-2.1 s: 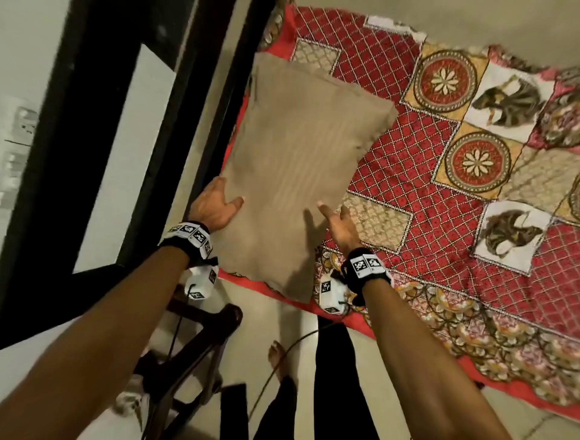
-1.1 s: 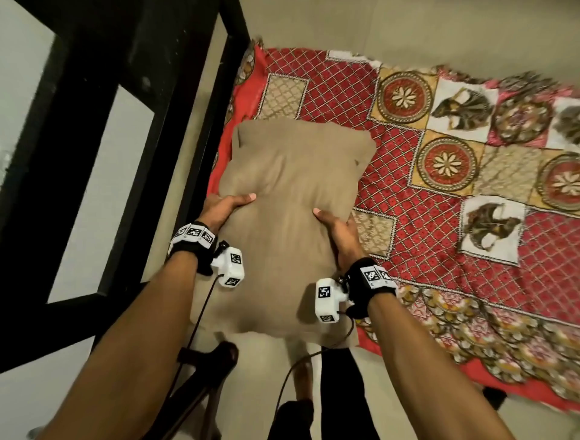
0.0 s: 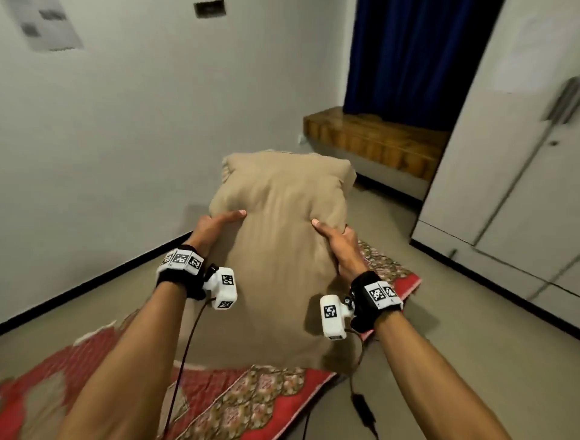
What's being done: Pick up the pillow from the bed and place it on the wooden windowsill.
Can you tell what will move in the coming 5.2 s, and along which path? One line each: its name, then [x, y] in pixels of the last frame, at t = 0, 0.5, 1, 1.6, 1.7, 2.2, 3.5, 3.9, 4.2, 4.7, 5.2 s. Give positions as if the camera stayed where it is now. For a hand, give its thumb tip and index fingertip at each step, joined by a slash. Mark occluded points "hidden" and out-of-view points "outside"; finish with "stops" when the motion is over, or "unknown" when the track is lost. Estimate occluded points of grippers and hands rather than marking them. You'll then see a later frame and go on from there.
beige pillow: [276, 259] [421, 219] [441, 199] [434, 172] [430, 165] [416, 152] [386, 132] [394, 133] [392, 138] [397, 138] [397, 138]
left hand: [236, 216]/[232, 226] [415, 163]/[392, 173] [435, 148]/[411, 157] [432, 132]/[414, 142] [429, 127]/[410, 138] [417, 113]/[399, 125] [381, 100]/[374, 108] [386, 112]/[381, 118] [393, 124]/[392, 129] [394, 124]/[391, 131] [380, 133]/[377, 140]
right hand: [304, 226]/[311, 225] [480, 183]/[482, 183] [492, 162]/[497, 163] [470, 143]/[471, 142] [465, 139]/[464, 138] [446, 123]/[444, 125] [407, 103]/[410, 105] [408, 103]/[407, 103] [407, 116]/[406, 115] [402, 120]/[402, 118] [389, 133]/[388, 132]

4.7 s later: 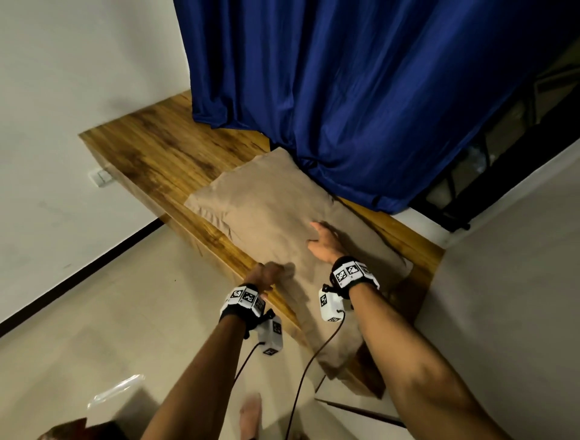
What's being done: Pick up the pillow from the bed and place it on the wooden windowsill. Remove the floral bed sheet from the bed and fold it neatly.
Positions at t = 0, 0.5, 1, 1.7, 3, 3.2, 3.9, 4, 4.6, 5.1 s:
left hand: [284, 265]/[278, 275] [224, 359]/[217, 370] outside unknown
right hand: [308, 243]/[311, 223] [259, 340]/[260, 309] outside unknown

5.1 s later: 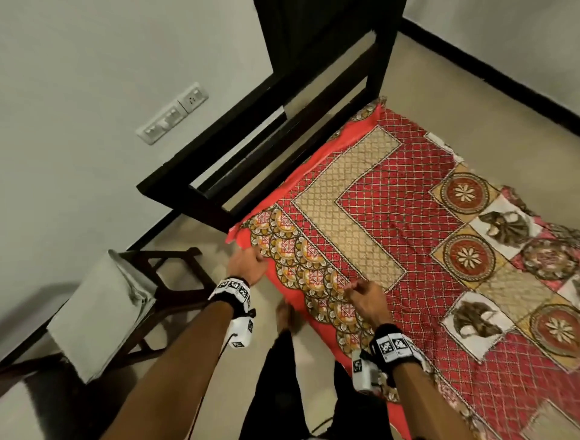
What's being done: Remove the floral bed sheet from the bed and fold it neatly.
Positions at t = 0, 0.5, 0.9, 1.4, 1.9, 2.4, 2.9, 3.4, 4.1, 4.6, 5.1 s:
red floral bed sheet: [444, 268] [444, 268] [444, 268] [372, 242] [376, 236] [412, 251] [464, 299] [468, 316] [456, 307] [460, 291] [466, 273]
left hand: [262, 266]/[263, 270] [245, 232]/[244, 234] [246, 232]/[241, 225] [249, 226]/[245, 220] [262, 222]/[260, 227] [304, 244]/[308, 240] [388, 303]/[391, 305] [390, 318]/[390, 318] [358, 300]/[352, 273] [379, 238]/[372, 223] [401, 200]/[402, 185]
right hand: [346, 291]/[346, 294] [291, 238]/[291, 239] [262, 227]/[261, 229] [268, 227]/[267, 224] [268, 215]/[272, 219] [302, 233]/[304, 238] [388, 295]/[385, 296] [394, 311]/[396, 315] [385, 289]/[384, 287] [399, 249]/[401, 249] [404, 194]/[421, 184]

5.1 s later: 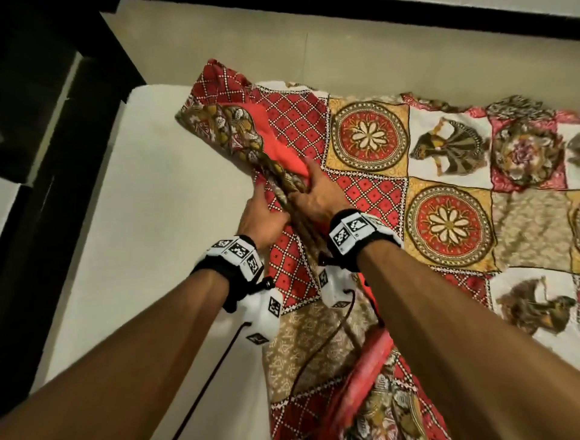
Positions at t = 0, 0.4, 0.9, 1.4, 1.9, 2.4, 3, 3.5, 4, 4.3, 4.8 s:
red floral bed sheet: [417, 227] [438, 247] [492, 296] [510, 317] [519, 313] [553, 296] [553, 296] [553, 296] [553, 296] [553, 296] outside
left hand: [294, 211]/[276, 184] [346, 240]/[347, 247] [459, 366]/[461, 369] [445, 342]/[450, 349] [471, 286]/[449, 258] outside outside outside outside outside outside
right hand: [291, 197]/[303, 163] [346, 233]/[339, 211] [470, 355]/[467, 350] [476, 405]/[468, 372] [493, 348]/[494, 300] outside outside outside outside outside outside

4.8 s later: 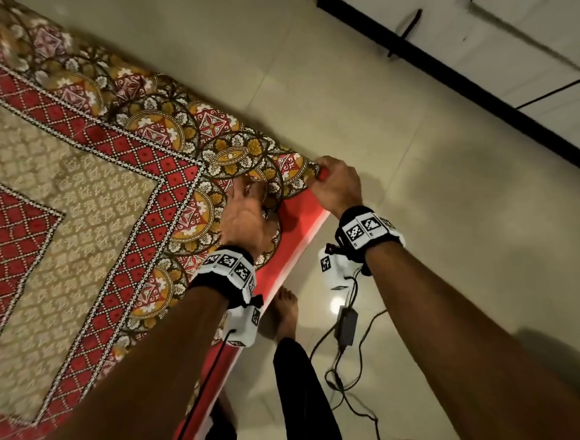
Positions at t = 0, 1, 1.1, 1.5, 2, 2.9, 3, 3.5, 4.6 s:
red floral bed sheet: [127, 227] [101, 226] [97, 232] [24, 289] outside outside outside outside outside
left hand: [271, 220]/[257, 185] [251, 221]/[257, 204] [246, 230]/[252, 210] [175, 301]/[163, 305] [81, 425]/[79, 415] outside outside outside outside
right hand: [306, 175]/[314, 160] [271, 216]/[274, 202] [268, 219]/[269, 208] [186, 299]/[179, 290] [88, 426]/[86, 416] outside outside outside outside

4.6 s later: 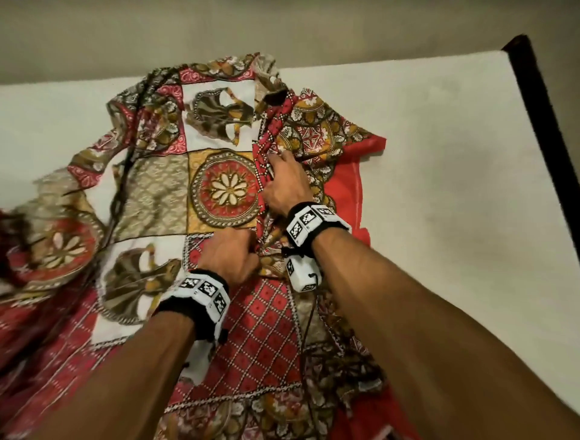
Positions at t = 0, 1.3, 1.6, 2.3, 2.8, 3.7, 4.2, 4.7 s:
red floral bed sheet: [190, 236] [163, 358] [203, 384] [216, 424] outside outside outside outside
left hand: [254, 255]/[244, 250] [284, 370]/[274, 377] outside/[358, 439] outside/[370, 420] [358, 439]/outside [334, 434]/outside outside/[358, 433] outside
right hand: [272, 187]/[274, 157] [305, 356]/[308, 324] outside/[408, 424] outside/[416, 436] outside/[424, 419] outside outside outside

